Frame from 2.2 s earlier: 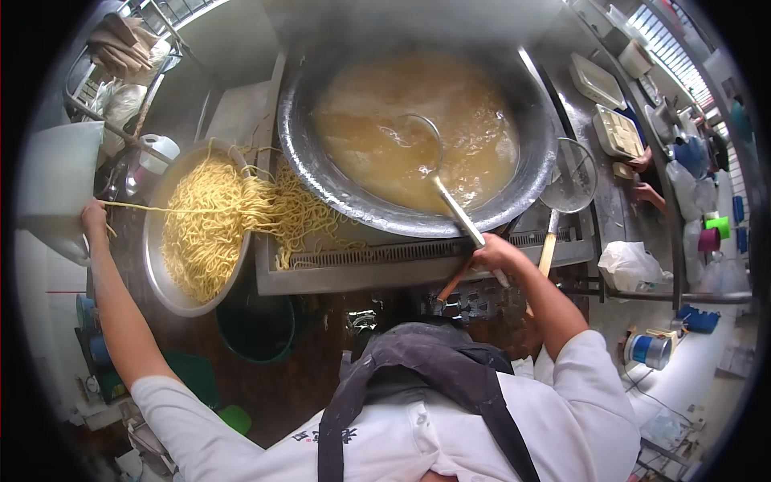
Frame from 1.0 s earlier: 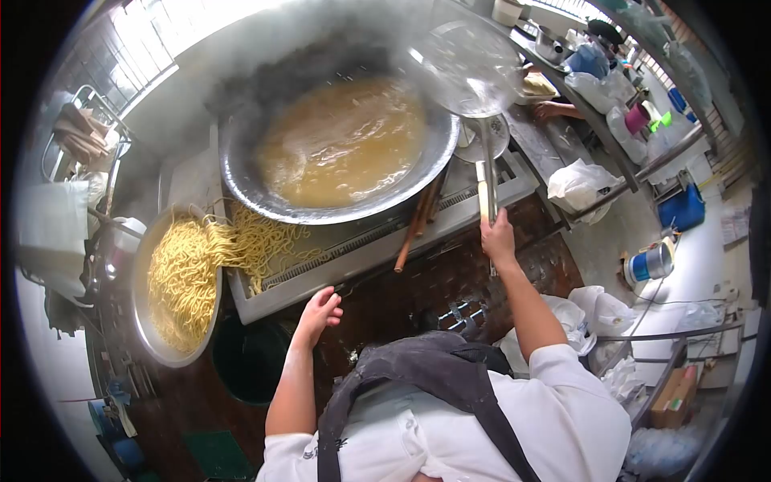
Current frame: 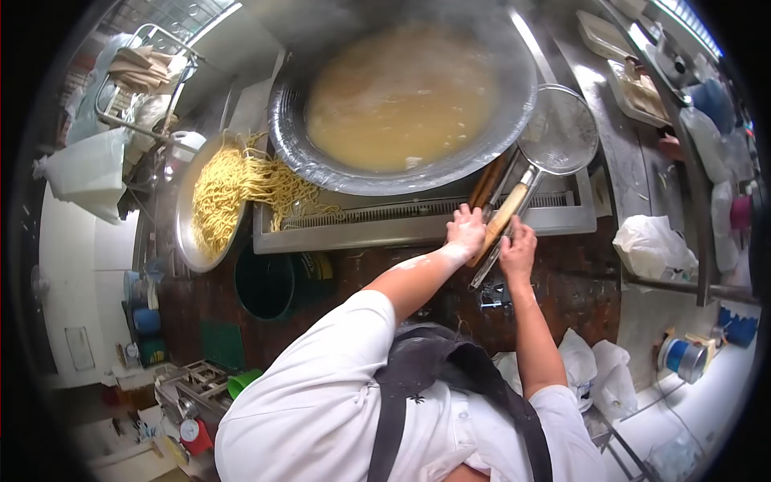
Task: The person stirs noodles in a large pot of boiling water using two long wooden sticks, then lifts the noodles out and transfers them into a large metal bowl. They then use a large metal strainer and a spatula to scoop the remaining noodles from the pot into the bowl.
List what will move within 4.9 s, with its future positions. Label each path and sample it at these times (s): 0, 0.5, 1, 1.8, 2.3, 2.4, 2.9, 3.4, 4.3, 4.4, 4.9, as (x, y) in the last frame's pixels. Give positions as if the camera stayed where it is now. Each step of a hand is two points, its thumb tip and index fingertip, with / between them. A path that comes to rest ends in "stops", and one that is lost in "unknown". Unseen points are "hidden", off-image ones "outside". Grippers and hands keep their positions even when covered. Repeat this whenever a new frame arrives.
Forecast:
long metal spatula: (502, 183) (493, 189) (494, 218) (528, 91) (402, 127) (385, 140) (312, 134) (352, 200) (351, 210) (350, 205) (352, 222)
loose clump of yellow noodles: (277, 187) (277, 187) (277, 187) (277, 187) (277, 187) (277, 187) (277, 187) (277, 187) (277, 191) (275, 191) (249, 191)
left hand: (484, 227)/(475, 215) (478, 235)/(467, 225) (445, 249)/(438, 223) (396, 254)/(398, 239) (219, 130)/(216, 132) (222, 125)/(215, 125) (249, 146)/(251, 145) (175, 169)/(179, 164) (255, 190)/(257, 182) (248, 205)/(252, 188) (216, 190)/(221, 182)
right hand: (504, 238)/(514, 219) (489, 227)/(496, 218) (482, 269)/(491, 258) (467, 243)/(476, 224) (294, 200)/(300, 191) (281, 199)/(288, 188) (245, 159)/(249, 139) (289, 228)/(289, 199) (294, 249)/(298, 221) (285, 245)/(289, 215) (302, 262)/(302, 231)

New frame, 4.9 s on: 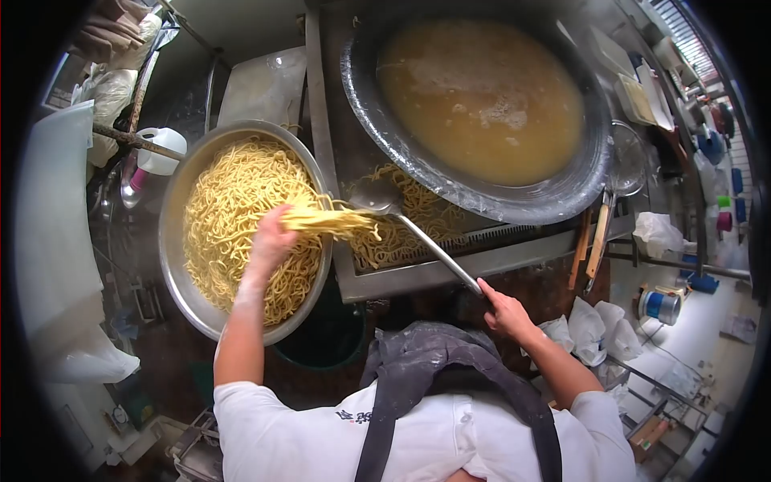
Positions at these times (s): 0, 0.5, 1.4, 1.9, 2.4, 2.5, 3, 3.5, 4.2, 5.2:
long metal spatula: (419, 235) (408, 205) (450, 319) (429, 328) (468, 302) (507, 288) (520, 237) (497, 239) (449, 258) (471, 236)
loose clump of yellow noodles: (361, 224) (390, 234) (413, 295) (390, 302) (394, 278) (394, 278) (403, 248) (390, 245) (372, 241) (375, 231)
left hand: (291, 226)/(292, 210) (250, 285)/(223, 268) (332, 389)/(314, 370) (328, 389)/(317, 367) (350, 377)/(339, 355) (353, 372)/(341, 349) (387, 324)/(369, 308) (375, 286)/(351, 274) (364, 262)/(357, 246) (348, 206)/(337, 173)
right hand: (488, 312)/(481, 276) (446, 268)/(443, 235) (497, 374)/(497, 340) (463, 385)/(471, 353) (514, 376)/(512, 351) (570, 341)/(572, 319) (581, 239)/(575, 225) (565, 243)/(554, 225) (521, 273)/(511, 253) (542, 302)/(547, 293)

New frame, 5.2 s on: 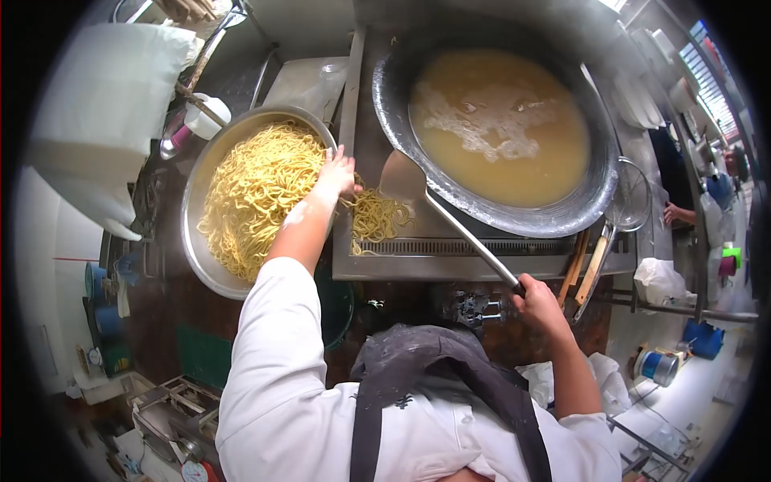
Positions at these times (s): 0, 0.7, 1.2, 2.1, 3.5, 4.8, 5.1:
long metal spatula: (453, 222) (444, 217) (396, 253) (412, 256) (382, 344) (436, 231) (422, 246)
loose clump of yellow noodles: (373, 212) (385, 215) (367, 236) (381, 251) (352, 282) (370, 235) (365, 230)
left hand: (355, 187)/(352, 159) (250, 173)/(247, 163) (264, 233)/(261, 219) (312, 301)/(311, 288) (356, 320)/(351, 301) (361, 253)/(346, 234) (372, 248)/(358, 224)
right hand: (515, 297)/(521, 289) (481, 289)/(484, 267) (439, 295)/(433, 269) (468, 292)/(457, 261) (438, 385)/(443, 345) (508, 240)/(493, 224) (494, 267)/(484, 251)

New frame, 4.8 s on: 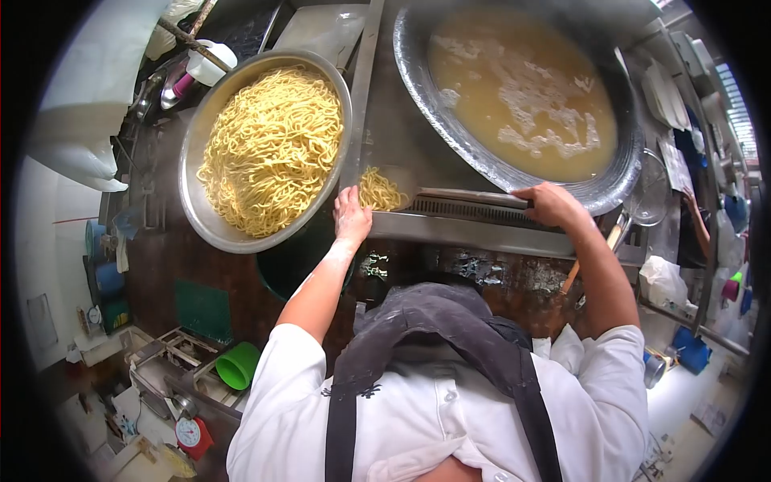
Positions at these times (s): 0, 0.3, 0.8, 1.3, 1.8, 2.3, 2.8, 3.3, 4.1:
long metal spatula: (455, 195) (436, 209) (308, 187) (442, 182) (364, 138) (413, 219) (622, 320) (631, 264) (585, 318)
loose clump of yellow noodles: (379, 190) (375, 184) (264, 138) hidden hidden hidden hidden hidden hidden
left hand: (368, 208)/(353, 187) (379, 204)/(366, 177) (283, 160)/(250, 145) (371, 207)/(347, 188) (343, 247)/(334, 231) (335, 261)/(324, 242) (392, 274)/(389, 248) (422, 293)/(408, 272) (312, 303)/(307, 299)
right hand: (529, 214)/(515, 194) (509, 240)/(500, 221) (472, 205)/(452, 171) (520, 195)/(510, 178) (514, 188)/(500, 155) (497, 264)/(496, 236) (588, 366)/(604, 355) (616, 287)/(620, 282) (476, 303)/(469, 295)

